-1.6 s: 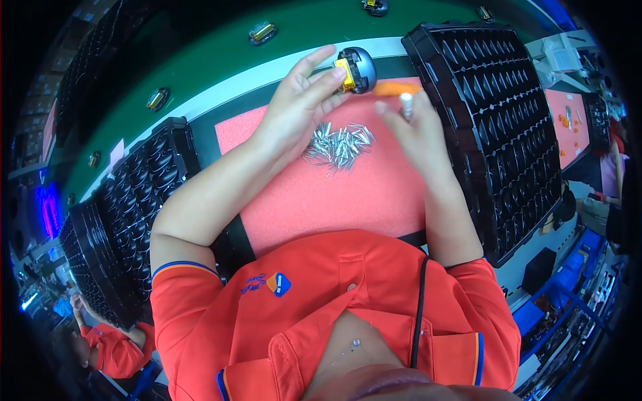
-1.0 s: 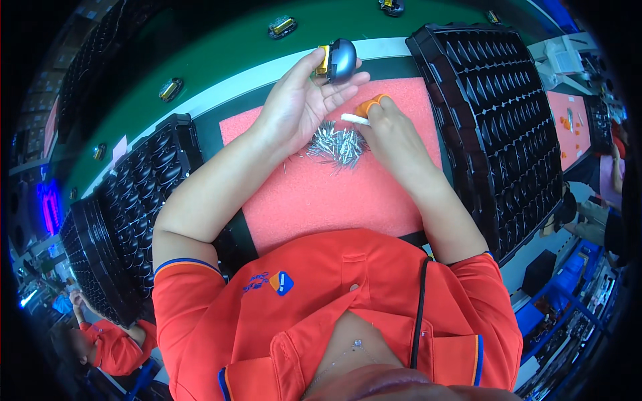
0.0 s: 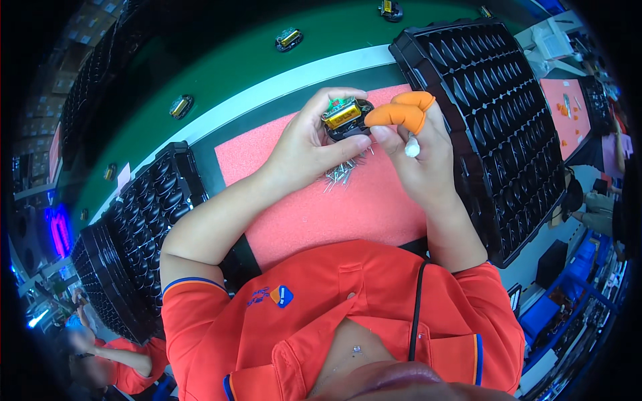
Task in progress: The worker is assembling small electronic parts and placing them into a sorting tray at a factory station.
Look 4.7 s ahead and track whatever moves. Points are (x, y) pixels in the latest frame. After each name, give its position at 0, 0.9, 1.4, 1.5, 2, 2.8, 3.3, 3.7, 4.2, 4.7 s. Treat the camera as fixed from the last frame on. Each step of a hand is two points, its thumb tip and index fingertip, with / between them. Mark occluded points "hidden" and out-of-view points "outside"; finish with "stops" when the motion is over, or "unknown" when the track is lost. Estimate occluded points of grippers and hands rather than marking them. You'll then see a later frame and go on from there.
white pen-shaped tool: (412, 147) (408, 172) (467, 145) (457, 126) (441, 137) (470, 191) (449, 204) (461, 222) (541, 169) (509, 168)
earbud case module with grey lid: (347, 117) (339, 119) (355, 138) (361, 147) (359, 148) (301, 23) (331, 23) (359, 25) stops
black module with yellow battery: (289, 39) (289, 39) (289, 39) (289, 39) (289, 39) (289, 39) (309, 32) (259, 83) (251, 188) (341, 191)
black module with yellow battery: (181, 106) (181, 106) (181, 106) (181, 106) (181, 106) (181, 106) (181, 106) (250, 65) (235, 159) hidden
left hand: (369, 142)/(363, 96) (366, 143)/(364, 97) (373, 158)/(371, 119) (375, 168)/(373, 131) (376, 174)/(373, 140) (320, 30)/(298, 14) (323, 43)/(311, 31) (244, 82)/(239, 74) (231, 183)/(231, 167) (286, 119)/(301, 102)
right hand: (376, 130)/(376, 114) (373, 135)/(375, 113) (446, 109)/(423, 78) (456, 96)/(425, 58) (425, 120)/(401, 73) (459, 160)/(437, 140) (430, 176)/(408, 161) (435, 197)/(412, 176) (531, 171)/(540, 166) (483, 164)/(510, 139)

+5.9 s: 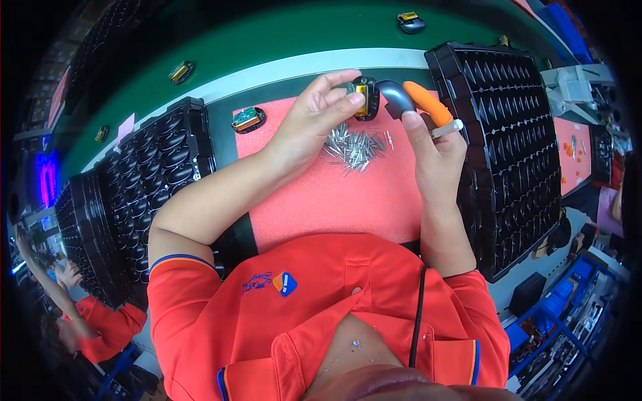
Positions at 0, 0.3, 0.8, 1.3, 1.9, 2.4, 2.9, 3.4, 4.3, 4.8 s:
white pen-shaped tool: (446, 128) (440, 129) (431, 124) (422, 116) (387, 115) (436, 141) (421, 163) (409, 175) (451, 137) (456, 151)
black module with yellow battery: (363, 98) (371, 97) (376, 96) (380, 98) (356, 83) (386, 109) (391, 113) (380, 111) (385, 144) (400, 149)
glossy grey case lid: (395, 98) (392, 91) (399, 90) (396, 99) (378, 85) (396, 120) (398, 125) (387, 122) (385, 157) (400, 161)
left hand: (357, 91)/(361, 76) (363, 97)/(367, 83) (364, 100)/(369, 85) (360, 96)/(363, 80) (333, 65)/(358, 74) (379, 138)/(379, 94) (379, 141)/(382, 97) (375, 141)/(380, 96) (379, 175)/(380, 139) (384, 180)/(383, 139)
right hand: (402, 114)/(411, 89) (399, 111)/(407, 89) (391, 111)/(408, 91) (390, 110)/(398, 92) (384, 122)/(391, 113) (400, 122)/(400, 108) (392, 130)/(398, 112) (382, 138)/(387, 117) (448, 114)/(427, 74) (437, 132)/(423, 86)

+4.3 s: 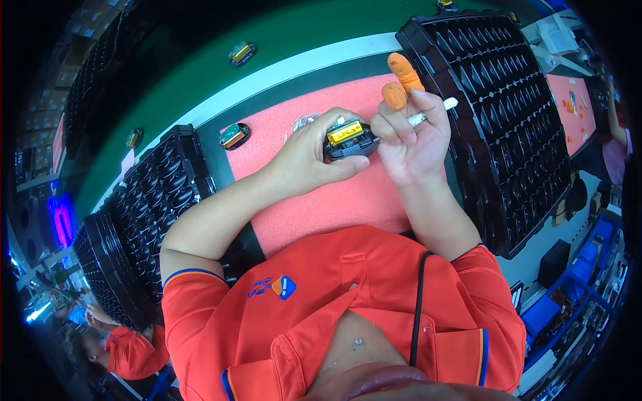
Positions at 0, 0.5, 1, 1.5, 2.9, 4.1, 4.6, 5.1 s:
white pen-shaped tool: (429, 113) (438, 127) (564, 155) (546, 142) (433, 105) (397, 108) (397, 100) (393, 98)
black module with yellow battery: (348, 136) (367, 138) (377, 10) stops
black module with yellow battery: (242, 53) (242, 53) hidden hidden (326, 94) (331, 91) stops
glossy grey case lid: (352, 149) (370, 150) (384, 20) (380, 14) stops
glossy grey case lid: hidden hidden hidden (539, 136) (371, 91) (361, 82) stops
left hand: (364, 167)/(360, 131) (371, 170)/(364, 129) (346, 26)/(330, 8) (280, 35)/(277, 22) (326, 82)/(333, 64) (336, 94)/(337, 78) stops
right hand: (422, 90)/(390, 54) (413, 111)/(390, 68) (554, 136)/(548, 128) (531, 139)/(541, 134) (391, 92)/(383, 80) (367, 103)/(380, 79) (360, 101)/(369, 73) (360, 98)/(372, 72)

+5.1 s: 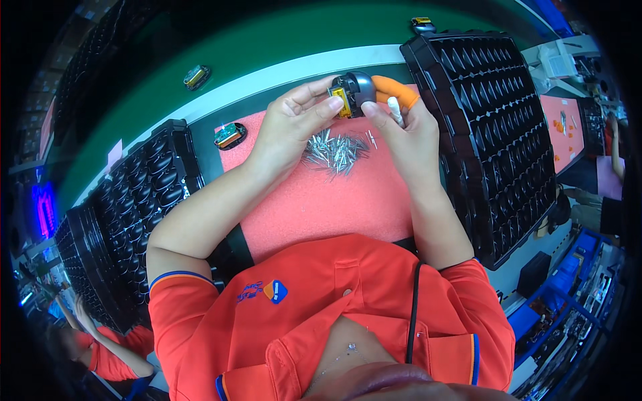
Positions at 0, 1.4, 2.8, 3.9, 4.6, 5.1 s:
white pen-shaped tool: (395, 110) (422, 124) (395, 158) (438, 136) (488, 188) (509, 163)
black module with yellow battery: (344, 97) (332, 110) (315, 115) (348, 143) (267, 8) (287, 5)
black module with yellow battery: (197, 76) (197, 76) (197, 76) (197, 76) (197, 76) (338, 31)
glossy grey case lid: (361, 92) (342, 119) (326, 123) (351, 155) (272, 16) (292, 10)
left hand: (338, 99)/(340, 81) (359, 128)/(359, 91) (359, 136)/(359, 90) (366, 172)/(362, 132) (264, 22)/(246, 12) (313, 32)/(309, 13)
right hand: (364, 107)/(377, 83) (384, 111)/(382, 95) (361, 132)/(368, 110) (425, 119)/(407, 69) (479, 158)/(455, 143) (499, 166)/(511, 157)

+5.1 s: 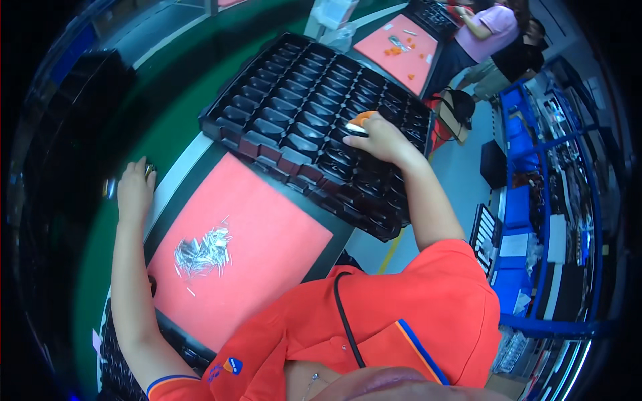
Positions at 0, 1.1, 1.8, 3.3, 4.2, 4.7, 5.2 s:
white pen-shaped tool: (357, 128) (232, 180) (233, 173) (232, 205) (237, 214) (241, 224) (239, 235)
black module with yellow battery: (148, 170) (183, 204) (191, 199) (184, 207) (188, 222) (183, 222) (180, 226)
glossy grey case lid: hidden (190, 224) (174, 202) (174, 214) (175, 237) stops
left hand: (149, 168)/(139, 155) (195, 219)/(167, 184) (176, 209)/(176, 189) (171, 206)/(186, 195) (212, 228)/(197, 195) stops
right hand: (349, 141)/(357, 122) (212, 196)/(206, 193) (206, 195)/(203, 170) (238, 210)/(236, 198) (213, 216)/(205, 208) (212, 216)/(203, 200) (211, 223)/(205, 209)

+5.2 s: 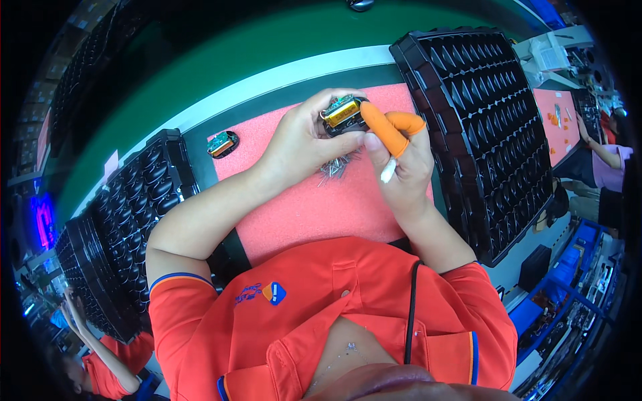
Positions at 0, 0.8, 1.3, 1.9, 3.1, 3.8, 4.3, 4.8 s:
white pen-shaped tool: (389, 169) (447, 136) (479, 163) (500, 178) (392, 137) (431, 118) (417, 135) (406, 131)
black module with yellow battery: (223, 144) (223, 144) (223, 144) (223, 144) (311, 102) (330, 105) (336, 103) (345, 107)
black module with yellow battery: (344, 114) (367, 143) (361, 106) (302, 23) stops
glossy grey case lid: (350, 124) (370, 155) (365, 118) (306, 28) stops
glossy grey case lid: hidden hidden hidden (489, 165) (356, 118) (382, 93) (371, 98) (367, 97)
left hand: (364, 141)/(365, 98) (374, 172)/(373, 135) (344, 127)/(335, 89) (247, 48)/(231, 37) (341, 117)/(329, 74) (337, 100)/(332, 79) (334, 97)/(340, 84) (341, 103)/(345, 91)
right hand: (368, 137)/(373, 118) (431, 116)/(416, 70) (475, 131)/(448, 103) (486, 178)/(500, 165) (354, 139)/(370, 100) (388, 111)/(394, 85) (373, 118)/(387, 90) (369, 115)/(382, 90)

